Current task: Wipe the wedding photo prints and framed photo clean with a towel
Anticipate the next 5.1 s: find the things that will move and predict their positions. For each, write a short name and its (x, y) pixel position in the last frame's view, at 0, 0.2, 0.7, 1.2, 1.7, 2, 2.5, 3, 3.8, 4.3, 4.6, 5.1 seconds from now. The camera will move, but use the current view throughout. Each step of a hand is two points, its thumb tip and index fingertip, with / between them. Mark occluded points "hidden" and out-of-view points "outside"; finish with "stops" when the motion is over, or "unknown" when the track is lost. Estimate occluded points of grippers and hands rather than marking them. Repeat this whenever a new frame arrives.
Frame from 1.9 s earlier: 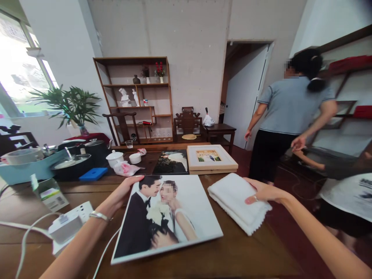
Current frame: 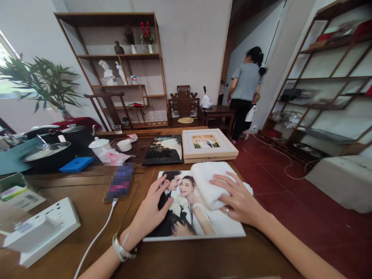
folded white towel: (219, 184) (220, 180) (220, 182) (219, 179) (222, 183) (224, 182) (220, 179) (219, 176) (218, 179) (224, 217) (215, 186) (219, 194)
right hand: (225, 200)/(221, 204) (229, 197)/(222, 201) (226, 198)/(222, 204) (224, 191)/(221, 195) (229, 196)/(226, 204) (229, 196)/(225, 202) (222, 190)/(220, 196) (218, 191)/(212, 194) (211, 191)/(212, 195) (221, 241)/(209, 237) (210, 202)/(208, 204) (212, 217)/(211, 218)

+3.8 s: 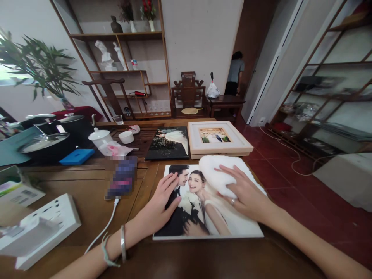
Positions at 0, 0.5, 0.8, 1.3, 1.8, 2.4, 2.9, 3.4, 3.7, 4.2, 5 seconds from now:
folded white towel: (230, 177) (236, 219) (226, 185) (230, 194) (227, 189) (227, 234) (221, 172) (225, 208) (221, 169) (215, 219) (219, 239)
right hand: (224, 193)/(224, 197) (239, 254)/(222, 247) (223, 205)/(220, 207) (226, 222)/(223, 223) (222, 210)/(223, 212) (242, 274)/(207, 252) (214, 187)/(211, 183) (235, 246)/(216, 235) (210, 184)/(210, 182) (211, 270)/(201, 248) (210, 276)/(192, 247)

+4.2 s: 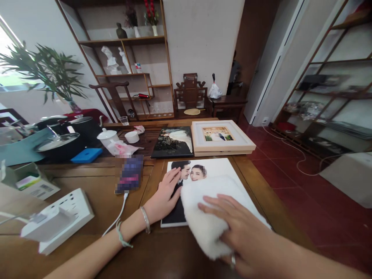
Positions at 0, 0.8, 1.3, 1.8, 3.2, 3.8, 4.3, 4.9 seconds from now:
folded white towel: (220, 211) (224, 229) (211, 167) (218, 191) (199, 198) (232, 180) (232, 177) (225, 186)
left hand: (181, 187)/(186, 173) (181, 186)/(185, 172) (180, 186)/(185, 172) (178, 184)/(183, 171) (170, 173)/(177, 163) (184, 187)/(186, 173) stops
right hand: (217, 256)/(207, 238) (216, 262)/(198, 237) (202, 187)/(196, 182) (221, 230)/(207, 219) (194, 237)/(189, 227) (237, 201)/(235, 203) (230, 197)/(226, 197) (230, 211)/(221, 207)

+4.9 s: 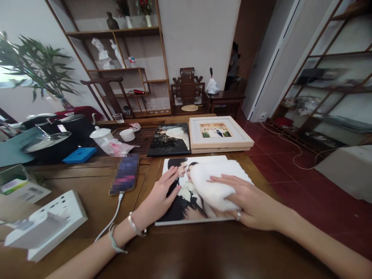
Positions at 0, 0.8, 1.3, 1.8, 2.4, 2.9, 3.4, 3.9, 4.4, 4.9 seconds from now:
folded white towel: (223, 184) (217, 224) (209, 170) (213, 194) (184, 161) (231, 181) (227, 168) (225, 216) (227, 179) (215, 174)
right hand: (227, 209)/(219, 206) (224, 257)/(200, 236) (207, 192)/(198, 187) (219, 222)/(205, 216) (173, 163)/(175, 168) (238, 208)/(231, 211) (230, 184)/(220, 182) (242, 246)/(217, 236) (226, 205)/(221, 205) (218, 195)/(208, 192)

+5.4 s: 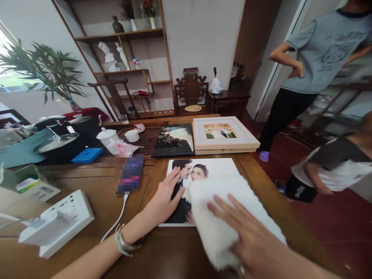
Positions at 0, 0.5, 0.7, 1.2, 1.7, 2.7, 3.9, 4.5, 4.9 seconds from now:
folded white towel: (232, 217) (220, 165) (219, 185) (215, 169) (224, 222) (219, 221) (217, 181) (206, 213) (210, 166)
left hand: (183, 188)/(185, 173) (178, 185)/(185, 173) (179, 185)/(184, 172) (179, 186)/(185, 172) (178, 185)/(183, 172) (178, 185)/(185, 172) (179, 185)/(184, 172) (177, 180)/(181, 168) (183, 187)/(188, 179)
right hand: (226, 248)/(218, 238) (216, 180)/(209, 177) (216, 218)/(209, 214) (209, 187)/(200, 181) (207, 261)/(208, 249) (212, 265)/(208, 254) (208, 203)/(200, 195) (213, 258)/(197, 241) (202, 173)/(197, 176)

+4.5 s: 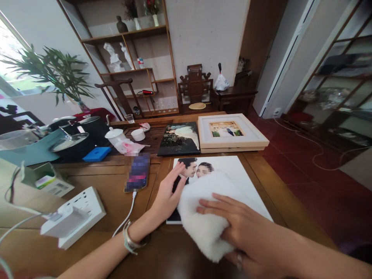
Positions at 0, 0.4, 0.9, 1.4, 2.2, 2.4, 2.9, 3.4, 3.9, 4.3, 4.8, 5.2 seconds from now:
folded white towel: (214, 211) (217, 164) (203, 161) (242, 163) (243, 224) (233, 176) (240, 191) (226, 170) (238, 203) (226, 177) (232, 193) (224, 185)
left hand: (183, 178)/(187, 166) (190, 185)/(195, 177) (194, 191)/(196, 181) (193, 191)/(194, 177) (190, 186)/(192, 173) (190, 186)/(193, 172) (190, 186)/(192, 172) stops
right hand: (221, 255)/(205, 238) (208, 172)/(203, 174) (200, 173)/(196, 174) (247, 177)/(240, 182) (249, 251)/(223, 231) (237, 199)/(227, 196) (244, 221)/(238, 220) (229, 191)/(221, 188) (242, 239)/(234, 234) (228, 201)/(219, 197) (235, 229)/(224, 223) (235, 212)/(217, 205)

